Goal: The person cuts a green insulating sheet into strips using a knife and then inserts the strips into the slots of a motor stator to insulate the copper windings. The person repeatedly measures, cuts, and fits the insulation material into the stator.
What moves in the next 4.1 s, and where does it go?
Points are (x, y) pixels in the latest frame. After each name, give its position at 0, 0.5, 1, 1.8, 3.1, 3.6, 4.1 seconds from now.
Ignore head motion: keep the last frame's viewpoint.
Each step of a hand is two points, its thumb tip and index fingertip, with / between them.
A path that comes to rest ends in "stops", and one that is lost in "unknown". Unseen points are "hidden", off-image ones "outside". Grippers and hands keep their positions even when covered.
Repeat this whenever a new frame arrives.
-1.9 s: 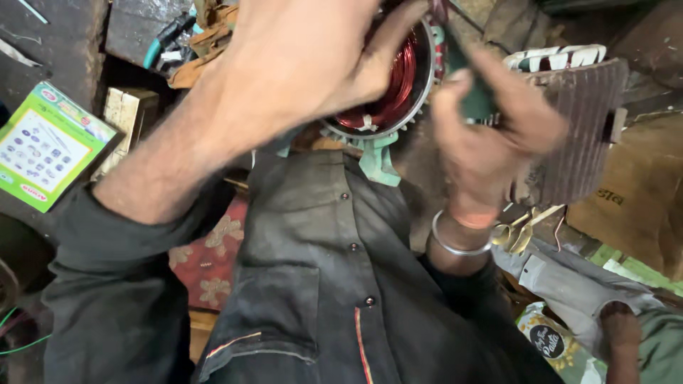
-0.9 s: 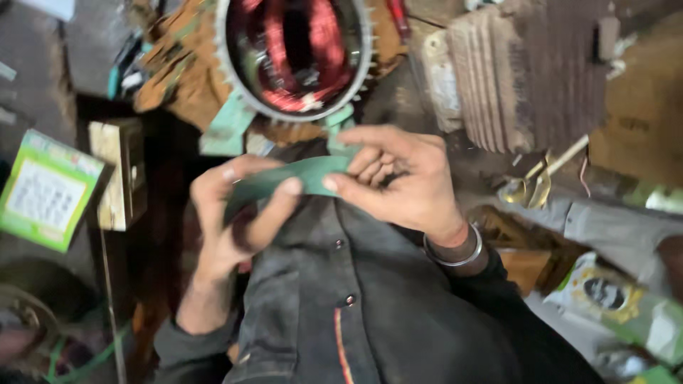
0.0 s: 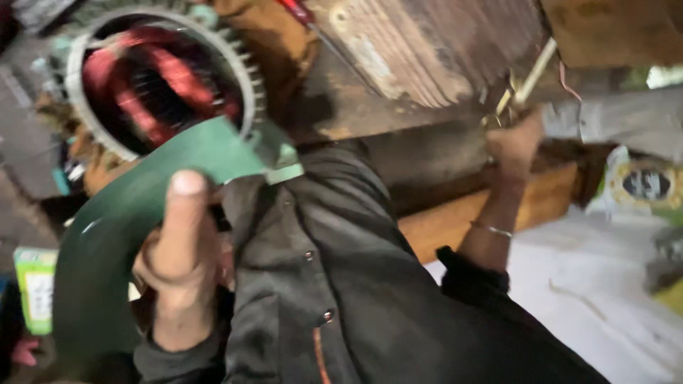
short green insulating sheet piece: (133, 208) (113, 166) (127, 129) (246, 86) (91, 287) hidden hidden
large brass-handled scissors: (504, 105) (561, 108) (366, 147) (348, 125) (351, 74) (342, 64) (322, 63)
left hand: (188, 172)/(193, 150) (135, 161)/(164, 139) (154, 139)/(149, 118) (284, 78)/(283, 67) (128, 275)/(129, 257) unknown
right hand: (485, 108)/(517, 85) (574, 125)/(514, 139) (376, 244)/(347, 189) (353, 225)/(353, 183) (353, 114)/(376, 132) (350, 120)/(367, 94) (373, 102)/(378, 88)

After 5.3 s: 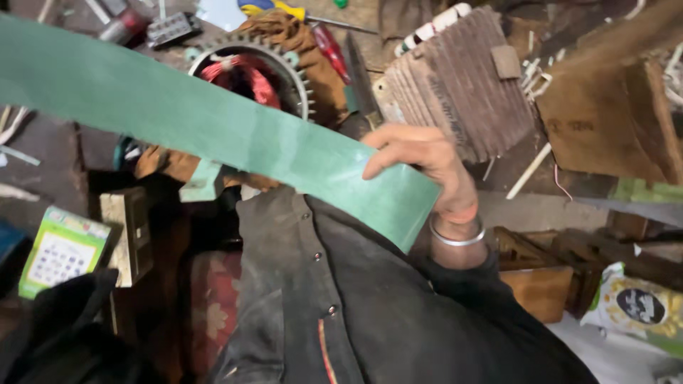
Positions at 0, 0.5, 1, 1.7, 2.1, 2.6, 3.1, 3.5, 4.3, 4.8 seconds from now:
short green insulating sheet piece: hidden hidden hidden (233, 172) (240, 185) (232, 170) (237, 170) (240, 172) (209, 133) (179, 73)
long green insulating paper strip: (213, 123) outside (249, 78) (172, 116) (189, 124) (194, 123) (214, 128) (214, 127) (182, 84) (180, 32)
right hand: (390, 185)/(363, 165) (437, 91)/(452, 78) (312, 160)/(283, 142) (266, 181)/(244, 158) (272, 187)/(263, 122) (269, 184)/(261, 116) (255, 173)/(260, 106) (254, 176)/(257, 112) (260, 177)/(271, 110) (253, 175)/(290, 108)

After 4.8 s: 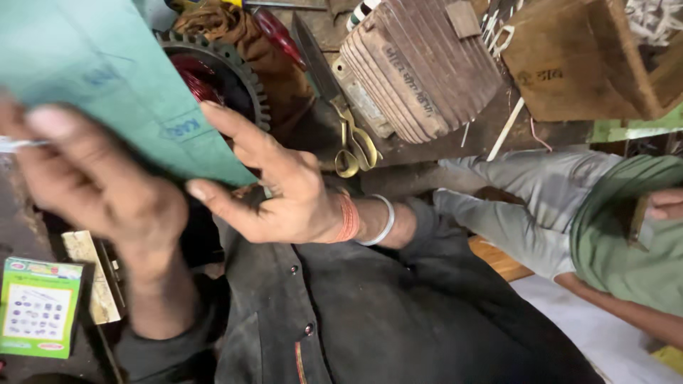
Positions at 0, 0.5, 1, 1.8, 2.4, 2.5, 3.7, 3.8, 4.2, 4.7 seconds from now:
short green insulating sheet piece: (96, 91) (253, 167) (271, 166) (256, 163) (244, 113) (241, 103) (291, 103) (295, 106) stops
long green insulating paper strip: (80, 43) (227, 96) (252, 102) (235, 104) (263, 95) (262, 84) (303, 79) stops
large brass-handled scissors: (339, 105) (339, 105) (339, 105) (340, 119) (356, 171) (349, 166) (340, 165) stops
left hand: (71, 127)/(73, 91) (219, 159)/(232, 146) (246, 163)/(260, 159) (233, 159)/(242, 157) (217, 117)/(222, 106) (213, 105)/(216, 92) (257, 71)/(256, 82) (259, 72)/(257, 82) (262, 73)/(260, 85) (264, 75)/(263, 87)
right hand: (208, 191)/(231, 110) (285, 217)/(301, 156) (303, 214)/(320, 158) (344, 159)/(350, 135) (344, 150)/(345, 178) (347, 160)/(346, 186) (355, 254)/(339, 223) stops

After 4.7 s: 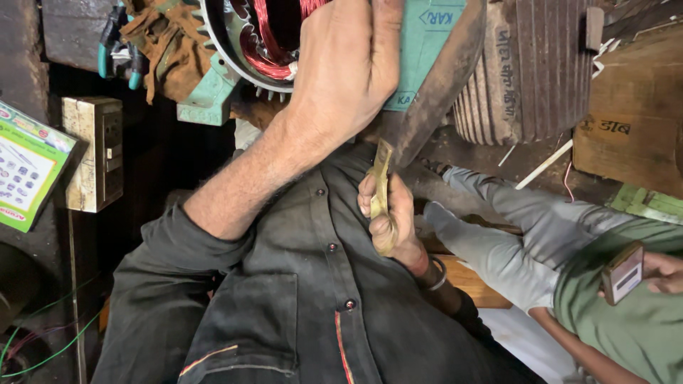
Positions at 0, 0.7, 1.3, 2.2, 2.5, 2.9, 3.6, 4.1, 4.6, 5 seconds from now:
long green insulating paper strip: (435, 23) (431, 25) (432, 25) (438, 23) (441, 23) (442, 27) (439, 23) (428, 13) (417, 10) (416, 7)
large brass-handled scissors: (398, 137) (395, 136) (394, 138) (396, 137) (394, 135) (394, 136) (398, 133) (391, 137) (383, 136) (384, 133)
left hand: outside/(381, 10) outside/(382, 5) outside outside (398, 3)/outside (404, 1)/(393, 2) outside outside/(381, 2) outside/(373, 5) (386, 16)/outside
right hand: (380, 230)/(367, 190) (381, 231)/(365, 188) (388, 227)/(367, 191) (388, 227)/(365, 190) (388, 231)/(363, 190) (387, 231)/(363, 190) (383, 223)/(366, 190) (370, 209)/(364, 195) (361, 204)/(357, 192) (365, 202)/(356, 188)

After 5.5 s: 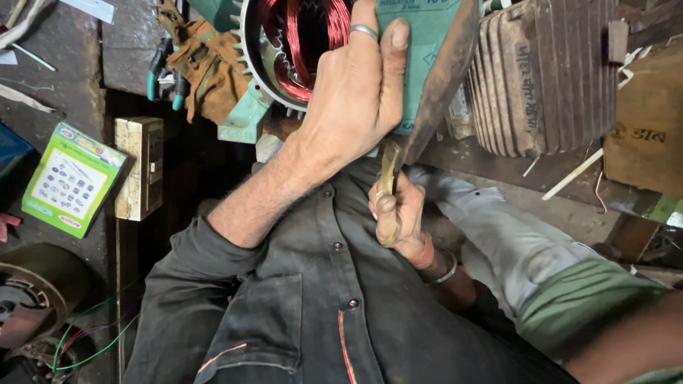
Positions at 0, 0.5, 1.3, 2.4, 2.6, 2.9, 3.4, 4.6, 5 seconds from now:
short green insulating sheet piece: (416, 59) (410, 38) (428, 37) (426, 51) (426, 68) (422, 73) (420, 81) (411, 102) (410, 102)
long green insulating paper strip: (427, 19) outside outside outside outside outside outside (434, 3) (436, 4)
large brass-handled scissors: (406, 139) (403, 123) (415, 127) (418, 126) (424, 129) stops
left hand: (402, 36)/outside (394, 18)/outside (413, 25)/(391, 1) (411, 42)/(396, 26) (414, 57)/(395, 38) (409, 63)/(390, 46) (406, 74)/(390, 58) (399, 94)/(384, 86) (397, 97)/(384, 88)
right hand: (383, 201)/(379, 197) (384, 194)/(373, 183) (389, 171)/(385, 177) (394, 172)/(386, 171) (401, 172)/(386, 171) (396, 167)/(387, 172) (402, 172)/(382, 155) stops

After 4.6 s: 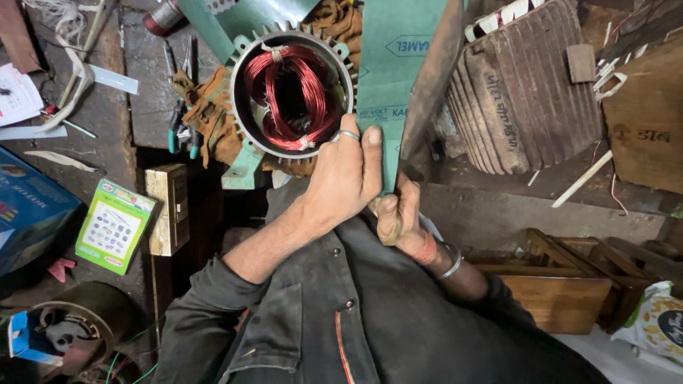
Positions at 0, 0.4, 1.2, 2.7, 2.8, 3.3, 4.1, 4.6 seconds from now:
short green insulating sheet piece: (388, 139) (388, 139) (328, 166) (315, 177) stops
long green insulating paper strip: (397, 53) (398, 55) (432, 69) (427, 91) (428, 90) (425, 90) stops
large brass-handled scissors: (408, 155) (407, 158) (409, 157) (398, 164) (398, 163) (399, 160) (394, 160) (388, 160)
left hand: (376, 134)/(364, 127) (375, 137)/(364, 129) (333, 148)/(326, 142) (328, 147)/(327, 137) (329, 147)/(326, 138) (328, 145)/(337, 116) (329, 143)/(314, 139) (330, 149)/(314, 147)
right hand: (385, 202)/(370, 180) (385, 199)/(371, 183) (430, 231)/(407, 203) (413, 239)/(398, 206) (413, 239)/(397, 207) (411, 234)/(399, 205) (397, 221)/(401, 208) (395, 227)/(393, 206)

